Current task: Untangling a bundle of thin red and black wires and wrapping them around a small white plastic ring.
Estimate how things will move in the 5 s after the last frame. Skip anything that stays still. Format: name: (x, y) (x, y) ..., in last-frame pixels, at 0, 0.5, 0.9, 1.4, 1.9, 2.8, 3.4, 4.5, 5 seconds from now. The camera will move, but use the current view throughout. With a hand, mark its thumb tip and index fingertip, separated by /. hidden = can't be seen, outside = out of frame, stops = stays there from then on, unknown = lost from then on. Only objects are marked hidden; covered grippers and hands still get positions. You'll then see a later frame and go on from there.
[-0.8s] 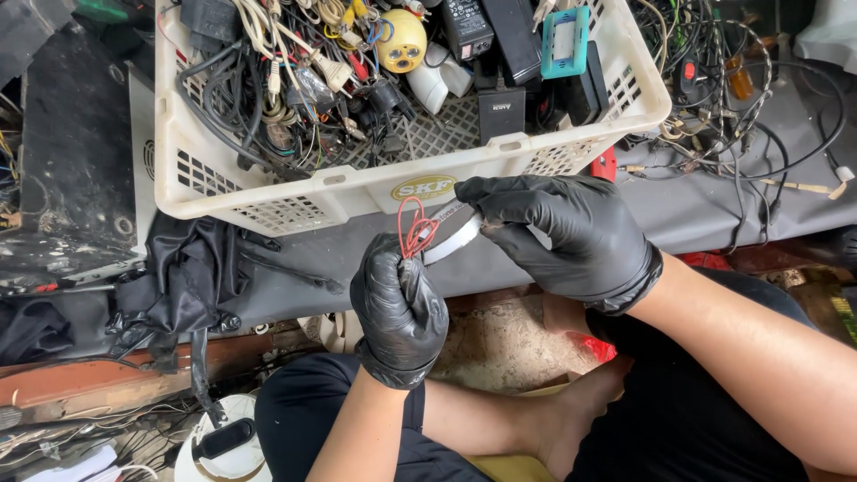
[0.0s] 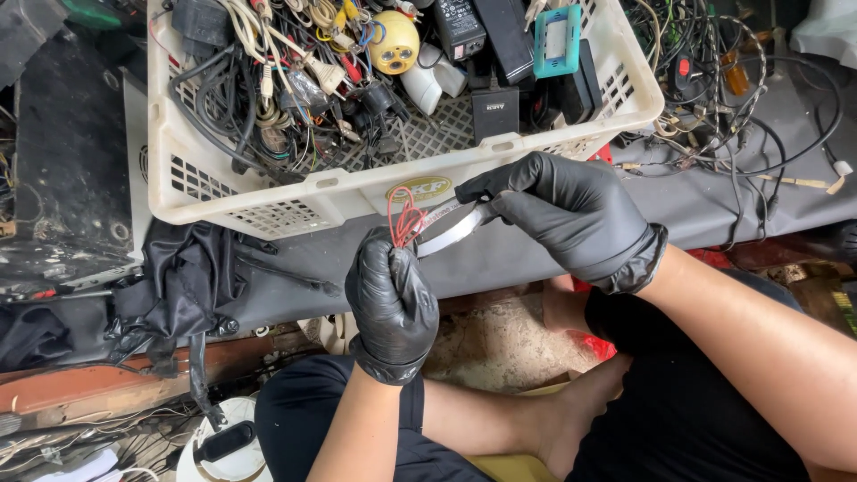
bundle of thin red wires: (403, 221) (389, 214) (366, 206) (384, 202) (377, 222) (396, 226) (391, 226) (364, 252) (383, 263)
white plastic ring: (449, 226) (454, 226) (432, 234) (444, 234) (429, 269) (440, 277) (432, 264) (427, 268) (433, 273)
left hand: (402, 252)/(414, 244) (391, 250)/(400, 242) (373, 254)/(384, 248) (385, 236)/(402, 203) (378, 254)/(398, 271) (394, 254)/(410, 278) (390, 254)/(409, 272) (379, 281)/(378, 270) (390, 283)/(379, 247)
right hand: (505, 202)/(496, 202) (523, 196)/(493, 195) (526, 197)/(486, 184) (487, 252)/(484, 241) (469, 247)/(462, 234) (464, 257)/(472, 247) (460, 254)/(465, 237) (488, 230)/(466, 235) (474, 268)/(460, 236)

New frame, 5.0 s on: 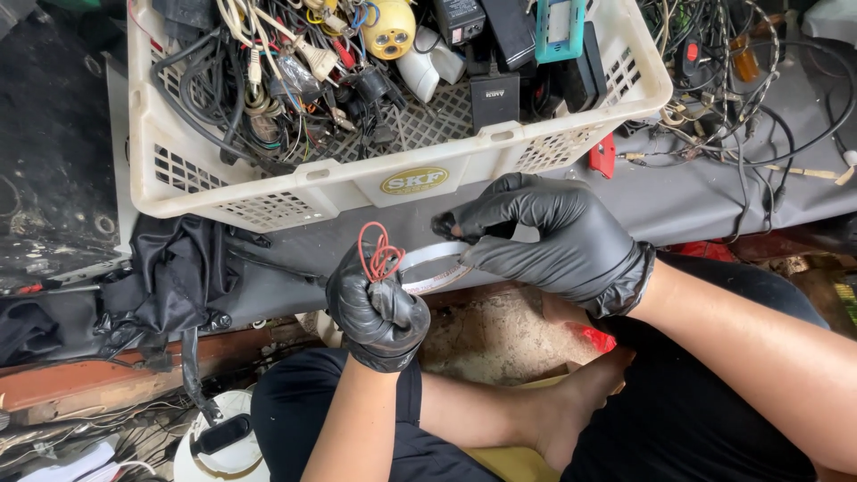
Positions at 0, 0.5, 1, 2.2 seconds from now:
bundle of thin red wires: (379, 257) (367, 247) (406, 202) (427, 192)
white plastic ring: (431, 268) (437, 278) (453, 295) (447, 282)
left hand: (386, 277)/(375, 240) (385, 286)/(382, 255) (395, 239)/(422, 237) (408, 220)/(428, 230)
right hand: (474, 263)/(460, 229) (486, 263)/(469, 250) (501, 266)/(480, 256) (487, 268)/(471, 246)

